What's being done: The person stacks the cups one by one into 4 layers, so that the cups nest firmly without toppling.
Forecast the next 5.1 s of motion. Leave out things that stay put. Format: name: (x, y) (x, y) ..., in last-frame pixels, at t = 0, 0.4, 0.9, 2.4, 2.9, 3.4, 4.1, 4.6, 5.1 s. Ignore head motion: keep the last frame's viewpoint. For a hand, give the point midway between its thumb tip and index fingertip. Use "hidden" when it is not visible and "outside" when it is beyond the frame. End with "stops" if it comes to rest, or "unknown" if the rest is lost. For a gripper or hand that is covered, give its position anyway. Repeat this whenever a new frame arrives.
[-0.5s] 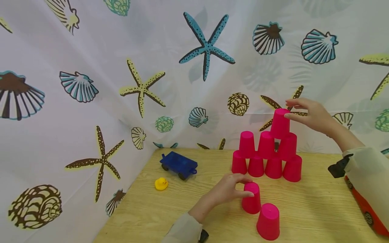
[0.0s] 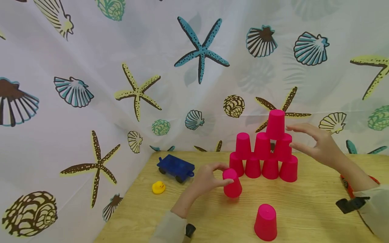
pink plastic cup: (232, 184) (223, 148) (236, 125) (252, 126) stops
pink plastic cup: (266, 222) (266, 222) (266, 222) (266, 222) (266, 222) (278, 216) (299, 167) (299, 141) (297, 110)
left hand: (218, 169) (206, 138) (216, 116) (239, 114) (237, 114) (227, 121) (220, 148) (222, 153) (222, 153)
right hand: (269, 136) (261, 167) (251, 196) (250, 200) (251, 201) (264, 195) (290, 157) (292, 135) (288, 105)

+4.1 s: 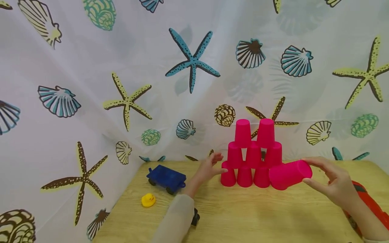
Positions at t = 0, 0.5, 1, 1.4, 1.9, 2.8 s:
pink plastic cup: (290, 174) (289, 149) (286, 118) (270, 106) (261, 108) (256, 109)
right hand: (281, 165) (282, 142) (277, 114) (260, 100) (249, 100) (241, 101)

